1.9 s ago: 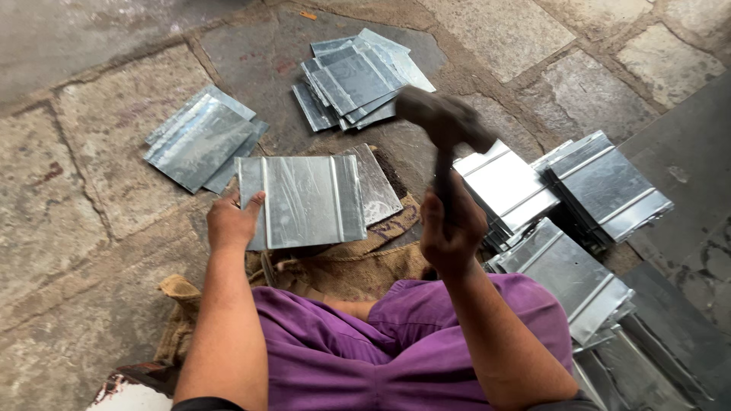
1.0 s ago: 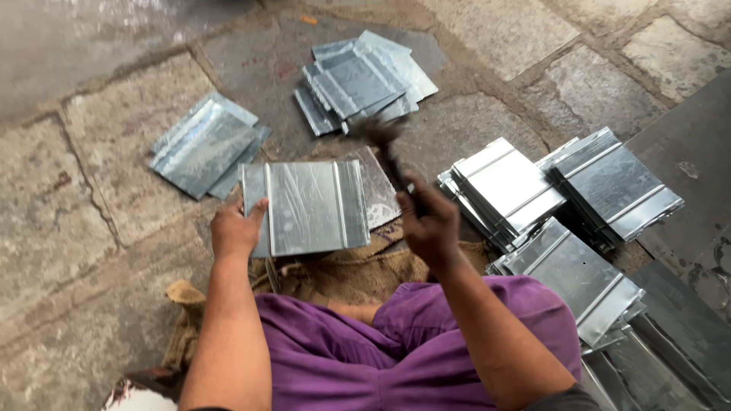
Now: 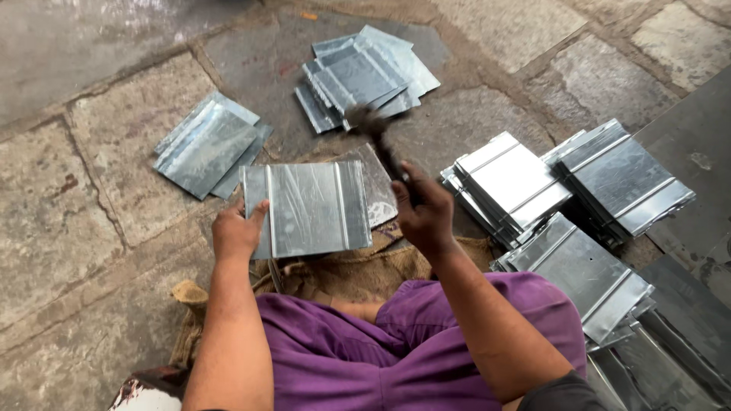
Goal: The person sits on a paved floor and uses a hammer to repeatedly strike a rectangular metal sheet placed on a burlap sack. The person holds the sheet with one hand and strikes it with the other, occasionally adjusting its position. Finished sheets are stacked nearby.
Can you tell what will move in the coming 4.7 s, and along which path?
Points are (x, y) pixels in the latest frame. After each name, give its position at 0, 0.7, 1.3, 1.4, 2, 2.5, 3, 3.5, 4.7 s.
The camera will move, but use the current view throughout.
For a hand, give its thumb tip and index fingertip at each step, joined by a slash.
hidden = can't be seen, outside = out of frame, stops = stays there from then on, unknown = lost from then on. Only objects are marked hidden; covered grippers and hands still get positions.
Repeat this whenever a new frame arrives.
ball-peen hammer: (385, 153) (391, 180) (401, 185) (402, 190) (676, 181) (447, 89) (379, 167) (390, 172) (525, 164)
rectangular ridged metal sheet: (306, 209) (308, 212) (314, 209) (316, 211) (323, 220) (320, 217) (317, 212) (321, 212) (327, 207)
left hand: (269, 205)/(242, 204) (271, 204)/(243, 205) (273, 207)/(255, 212) (269, 198)/(251, 200) (295, 210)/(256, 186) (294, 209)/(255, 187) (291, 203)/(251, 183) (294, 204)/(255, 184) (298, 200)/(259, 183)
right hand: (399, 190)/(406, 172) (395, 204)/(394, 207) (408, 211)/(415, 207) (409, 212)/(417, 208) (595, 173)/(569, 180) (466, 158)/(452, 129) (392, 193)/(390, 187) (397, 194)/(398, 185) (451, 194)/(452, 178)

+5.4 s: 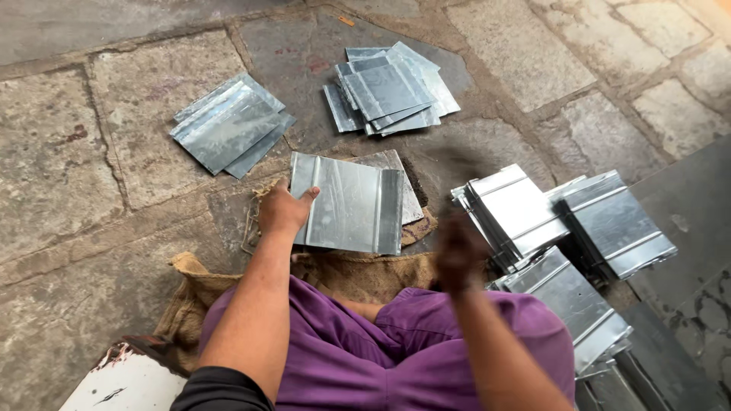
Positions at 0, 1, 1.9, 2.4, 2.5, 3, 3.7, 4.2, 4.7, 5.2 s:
ball-peen hammer: (455, 183) (611, 107) (459, 200) (662, 220) (510, 208) (661, 216) (661, 242) (672, 172) (471, 169) (402, 218)
left hand: (319, 191)/(283, 182) (314, 189)/(282, 187) (312, 191)/(288, 187) (312, 189)/(286, 190) (310, 190)/(289, 190) (308, 188)/(292, 193) (304, 186)/(289, 191) (299, 182)/(284, 190) (297, 180)/(275, 183) (295, 184)/(282, 188)
right hand: (429, 220)/(428, 215) (567, 186)/(563, 173) (436, 235)/(439, 221) (530, 224)/(536, 203) (452, 234)/(454, 220) (557, 231)/(554, 206) (522, 223)/(517, 219) (577, 216)/(566, 212) (468, 225)/(466, 225) (413, 252)/(417, 243)

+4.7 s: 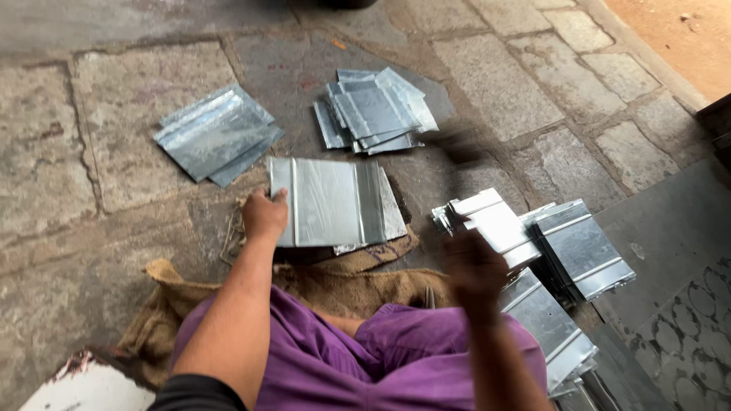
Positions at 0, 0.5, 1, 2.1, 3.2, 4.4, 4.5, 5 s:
ball-peen hammer: (457, 183) (388, 228) (435, 239) (618, 190) (520, 204) (531, 213) (488, 215) (390, 205)
left hand: (285, 187)/(262, 189) (283, 191)/(269, 194) (283, 190)/(262, 193) (269, 188)/(264, 195) (272, 188)/(257, 190) (281, 187)/(263, 188) stops
right hand: (452, 235)/(450, 235) (397, 262)/(401, 253) (429, 266)/(433, 257) (524, 234)/(535, 223) (474, 255)/(480, 235) (464, 241)/(471, 224) (435, 241)/(437, 229) (387, 240)/(392, 228)

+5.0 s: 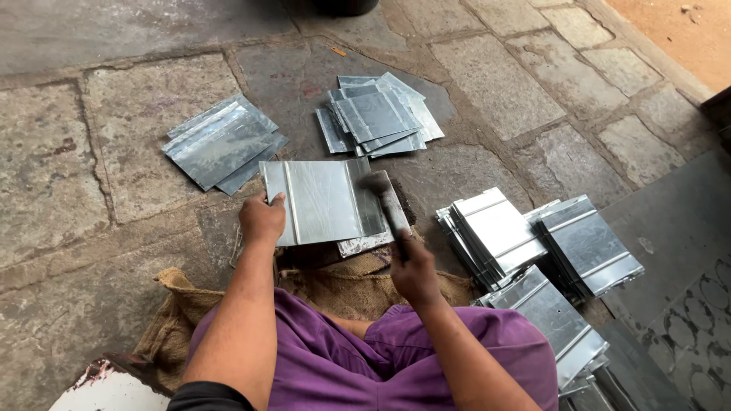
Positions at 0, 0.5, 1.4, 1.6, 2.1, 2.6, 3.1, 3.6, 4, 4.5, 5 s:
ball-peen hammer: (392, 210) (413, 218) (479, 208) (497, 212) (516, 270) (540, 250) (479, 218) (486, 197) (381, 252) (505, 258) (624, 249)
rectangular ridged metal sheet: (322, 202) (317, 200) (310, 214) (306, 208) (310, 210) (313, 209) (313, 209) (313, 211) (315, 213) (319, 209) (320, 210)
left hand: (282, 194)/(272, 200) (280, 197)/(272, 198) (257, 207)/(255, 220) (273, 202)/(250, 212) (281, 202)/(248, 211) (284, 199)/(249, 206) (283, 202)/(253, 211) (284, 203)/(256, 208) (287, 201)/(253, 206) (290, 201)/(262, 208) (289, 200)/(259, 205)
right hand: (389, 245)/(394, 232) (412, 243)/(413, 242) (462, 240)/(455, 233) (482, 248)/(482, 228) (443, 265)/(448, 248) (485, 270)/(488, 250) (451, 257)/(455, 239) (465, 241)/(468, 228) (402, 265)/(405, 254) (458, 257)/(458, 243) (517, 252)/(518, 237)

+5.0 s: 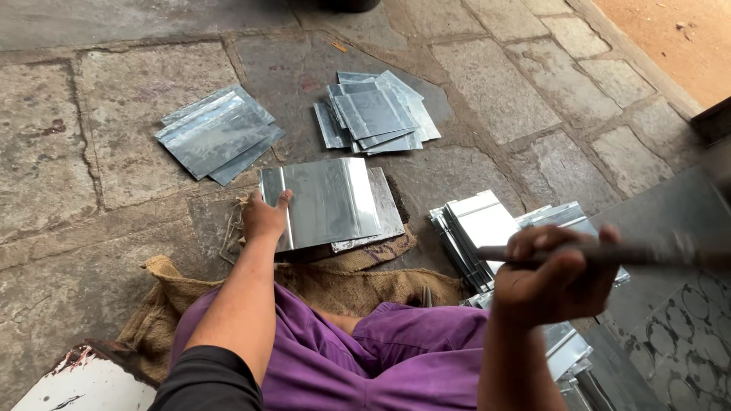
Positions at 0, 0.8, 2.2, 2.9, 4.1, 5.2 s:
ball-peen hammer: (628, 253) (424, 238) (414, 208) (451, 186) (441, 182) (390, 215)
right hand: (522, 252)/(524, 238) (418, 255)/(424, 241) (418, 244)/(414, 241) (446, 239)/(446, 233) (439, 229)/(435, 225) (398, 249)/(396, 248)

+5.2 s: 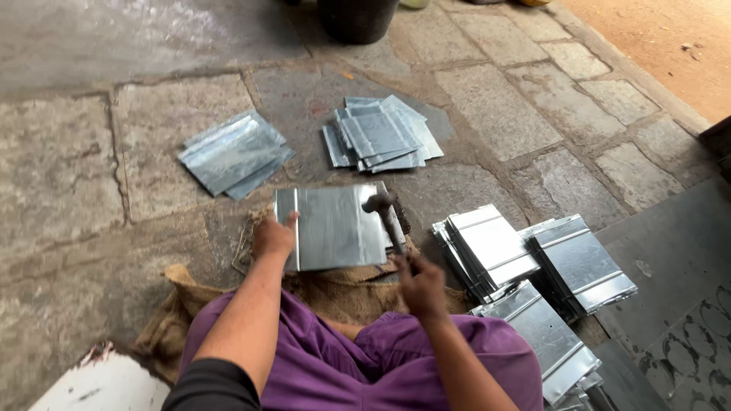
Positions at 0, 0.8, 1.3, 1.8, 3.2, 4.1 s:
ball-peen hammer: (392, 228) (482, 179) (402, 209) (387, 221) (452, 174) (385, 210)
rectangular ridged metal sheet: (329, 227) (328, 238) (324, 233) (327, 232) (327, 237) (323, 242)
right hand: (400, 260)/(398, 260) (470, 228)/(456, 236) (409, 240)/(407, 243) (397, 248)/(394, 248) (440, 223)/(434, 209) (393, 239)/(393, 237)

